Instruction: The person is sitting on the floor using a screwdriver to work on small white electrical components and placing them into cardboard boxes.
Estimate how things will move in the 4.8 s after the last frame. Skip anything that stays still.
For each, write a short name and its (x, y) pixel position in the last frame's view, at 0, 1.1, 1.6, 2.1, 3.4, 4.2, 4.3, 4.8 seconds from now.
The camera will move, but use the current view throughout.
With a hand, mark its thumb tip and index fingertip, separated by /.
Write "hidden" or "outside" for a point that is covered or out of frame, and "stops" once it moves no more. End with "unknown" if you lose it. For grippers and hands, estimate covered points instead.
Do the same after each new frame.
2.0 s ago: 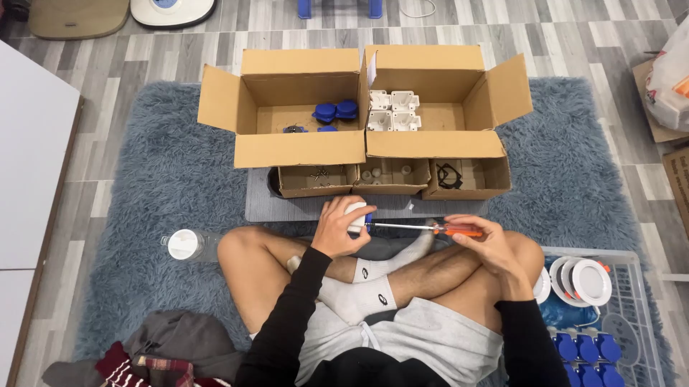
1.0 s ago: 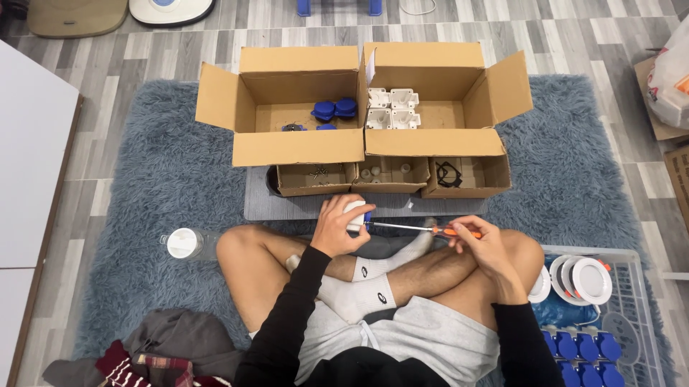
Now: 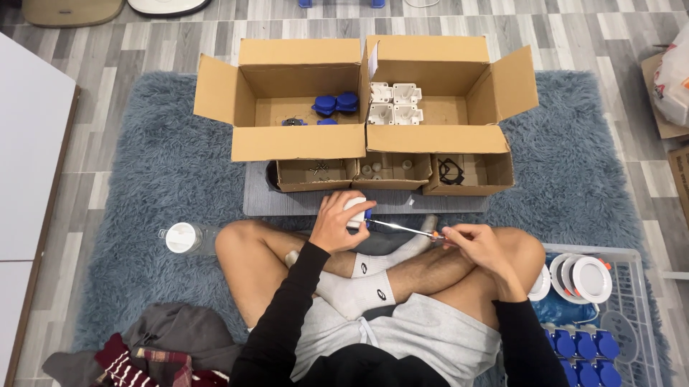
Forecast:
orange-handled screwdriver: (431, 234) (434, 234) (434, 230) (438, 227) (441, 215) (439, 222) stops
left hand: (363, 225)/(374, 204) (365, 225)/(375, 204) (365, 224)/(375, 204) (370, 224)/(375, 203) (360, 207)/(356, 196) (368, 219)/(368, 195) (369, 220)/(369, 199) (374, 221)/(368, 210)
right hand: (449, 229)/(444, 238) (452, 234)/(454, 229) (466, 220)/(456, 217) (469, 225)/(466, 218) (477, 225)/(473, 215) stops

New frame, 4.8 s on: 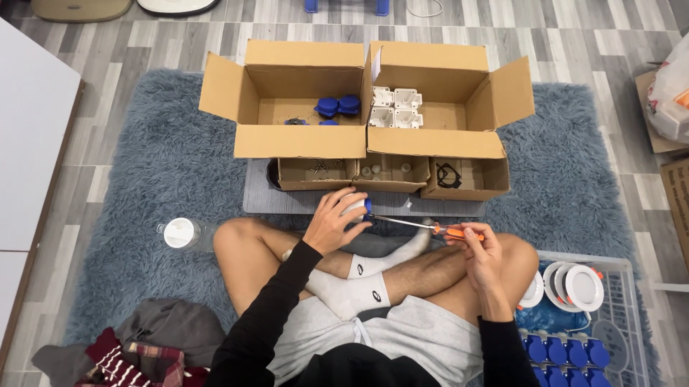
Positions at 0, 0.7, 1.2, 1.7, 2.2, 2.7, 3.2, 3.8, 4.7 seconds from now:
right hand: (470, 230)/(464, 223) (468, 231)/(462, 225) (465, 228)/(456, 226) (454, 241)/(454, 232) (456, 227)/(452, 219) (463, 222)/(445, 226) (449, 239)/(456, 227) (451, 237)/(455, 227) (453, 229)/(448, 220)

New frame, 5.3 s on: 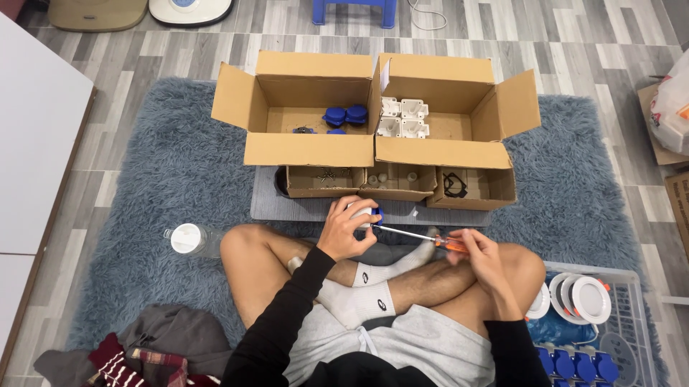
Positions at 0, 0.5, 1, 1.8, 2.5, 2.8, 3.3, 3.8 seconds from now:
right hand: (465, 231)/(451, 234) (456, 243)/(455, 232) (460, 241)/(459, 235) (462, 240)/(453, 231) (470, 234)/(453, 232) (463, 240)/(461, 232) (466, 235)/(457, 230) (471, 242)/(467, 238)

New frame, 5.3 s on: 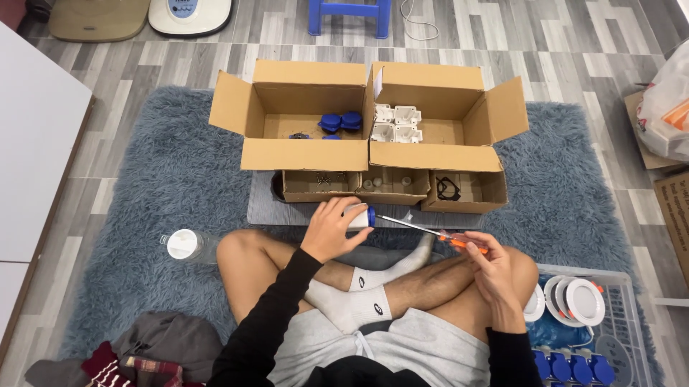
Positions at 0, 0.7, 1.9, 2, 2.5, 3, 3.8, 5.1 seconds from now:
orange-handled screwdriver: (438, 233) (436, 242) (430, 243) stops
left hand: (367, 228)/(365, 207) (363, 234)/(371, 220) (368, 232)/(370, 224) (368, 232)/(370, 224) (367, 231)/(369, 227) stops
right hand: (470, 244)/(466, 232) (474, 243)/(467, 238) (464, 244)/(457, 240) (464, 244)/(456, 240) (448, 252)/(448, 239) (449, 246)/(445, 238) (444, 256)/(447, 240) (447, 251)/(449, 237)

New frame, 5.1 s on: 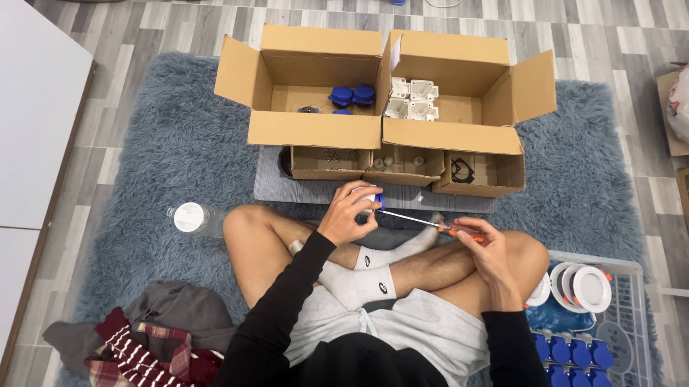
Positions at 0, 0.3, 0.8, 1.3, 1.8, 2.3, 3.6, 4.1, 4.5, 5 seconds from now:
orange-handled screwdriver: (437, 226) (437, 228) (444, 228) (439, 233) (420, 238) (414, 240) (412, 246) (413, 246) (412, 242) (411, 240)
left hand: (373, 213)/(378, 208) (374, 213)/(379, 208) (380, 209)/(381, 202) (366, 197)/(372, 195) (372, 223)/(367, 231) (349, 279)/(342, 262) (337, 295)/(339, 263) stops
right hand: (458, 232)/(460, 218) (464, 223)/(455, 220) (474, 228)/(470, 222) (467, 232)/(460, 228) (445, 236)/(438, 232) (439, 238)/(433, 234) (436, 243)/(430, 239) stops

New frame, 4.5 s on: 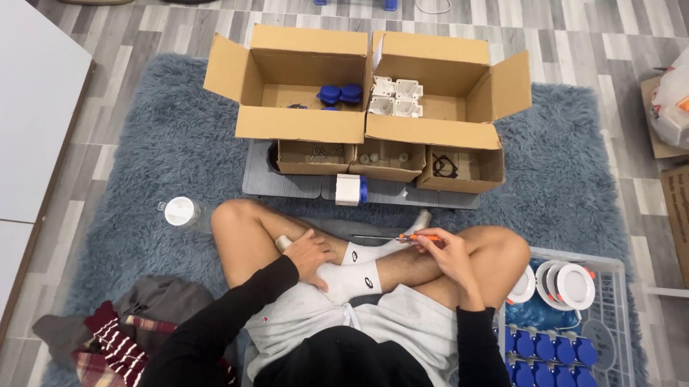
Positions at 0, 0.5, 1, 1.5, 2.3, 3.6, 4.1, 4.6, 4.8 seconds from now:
orange-handled screwdriver: (399, 238) (399, 236) (398, 229) (381, 256) (370, 263) (386, 238) (391, 254) (403, 261) (405, 263)
blue socket insert with black back: (364, 190) (364, 190) (364, 190) (364, 190) (362, 193) (348, 211) (319, 237) (314, 230) (316, 232)
left hand: (326, 291)/(329, 260) (325, 294)/(332, 260) (336, 350)/(353, 339) (346, 354)/(350, 348) (351, 207)/(367, 197) (359, 226)/(353, 202) (301, 222)/(317, 220) (302, 222)/(315, 218) (331, 242)/(325, 221)
right hand: (418, 238)/(415, 233) (418, 238)/(414, 231) (403, 239)/(404, 229) (379, 266)/(373, 251) (372, 276)/(365, 263) (389, 252)/(385, 238) (396, 270)/(395, 251) (407, 280)/(409, 256) (413, 281)/(415, 259)

